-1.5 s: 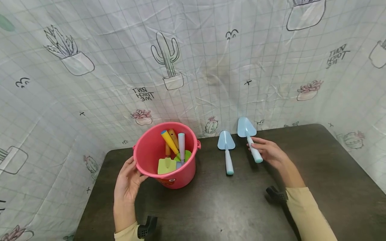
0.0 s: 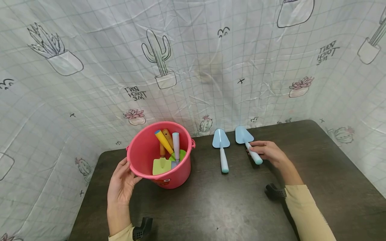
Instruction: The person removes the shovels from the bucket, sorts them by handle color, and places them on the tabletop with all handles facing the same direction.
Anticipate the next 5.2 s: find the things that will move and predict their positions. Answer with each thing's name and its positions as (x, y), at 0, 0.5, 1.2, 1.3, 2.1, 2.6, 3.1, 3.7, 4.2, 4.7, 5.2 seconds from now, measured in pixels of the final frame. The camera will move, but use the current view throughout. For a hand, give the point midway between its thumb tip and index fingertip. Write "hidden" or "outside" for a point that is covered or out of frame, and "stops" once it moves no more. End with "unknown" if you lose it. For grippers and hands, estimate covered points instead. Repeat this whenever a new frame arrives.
right hand: (256, 146) (256, 146) (256, 148) (256, 148) (256, 150) (256, 152) (258, 152) (260, 148) (263, 143) (263, 142) (262, 139)

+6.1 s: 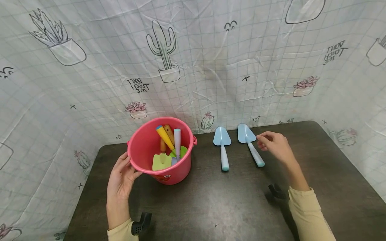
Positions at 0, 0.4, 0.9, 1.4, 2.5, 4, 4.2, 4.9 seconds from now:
right hand: (262, 138) (262, 138) (260, 137) (256, 134) (212, 127) (165, 143) (166, 145) (179, 148)

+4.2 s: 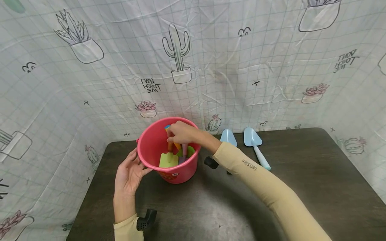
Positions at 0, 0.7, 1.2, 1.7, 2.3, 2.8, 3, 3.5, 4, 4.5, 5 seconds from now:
light blue shovel with white handle: (185, 150) (188, 152) (189, 150) (188, 149) (178, 139) (181, 124) (188, 122) (197, 117) (211, 115) (230, 115) (250, 118)
right hand: (174, 144) (187, 148) (190, 154) (195, 144) (190, 133) (194, 124) (197, 123) (205, 118) (219, 117) (239, 118) (258, 120)

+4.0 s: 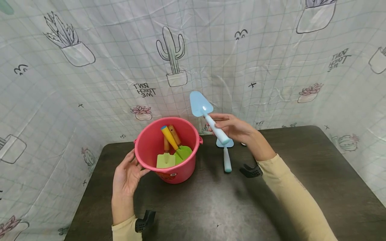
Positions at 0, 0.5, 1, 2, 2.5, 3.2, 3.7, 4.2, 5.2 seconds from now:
light blue shovel with white handle: (208, 118) (228, 118) (248, 120) (260, 128) (267, 130) (277, 131) (278, 138) (279, 142) (279, 146)
right hand: (216, 120) (237, 120) (256, 122) (268, 130) (275, 133) (284, 134) (287, 142) (288, 146) (289, 149)

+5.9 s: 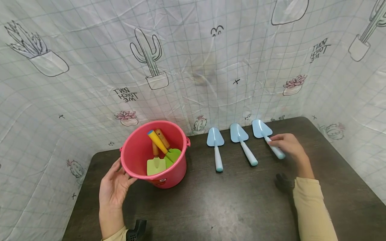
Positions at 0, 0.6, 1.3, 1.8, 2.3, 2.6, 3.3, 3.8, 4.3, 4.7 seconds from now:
right hand: (275, 141) (275, 142) (280, 127) (278, 126) (273, 126) (267, 125) (227, 121) (183, 134) (164, 134) (157, 134)

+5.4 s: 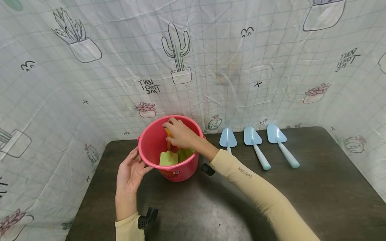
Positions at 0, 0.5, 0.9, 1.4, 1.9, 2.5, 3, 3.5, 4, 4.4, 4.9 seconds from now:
green shovel with yellow handle: (180, 147) (180, 147) (185, 148) (188, 149) (188, 152) (184, 136) (203, 118) (215, 125) (222, 135) (231, 146) (236, 169)
right hand: (171, 133) (175, 132) (181, 146) (189, 149) (188, 152) (199, 134) (215, 120) (220, 127) (227, 137) (236, 148) (240, 171)

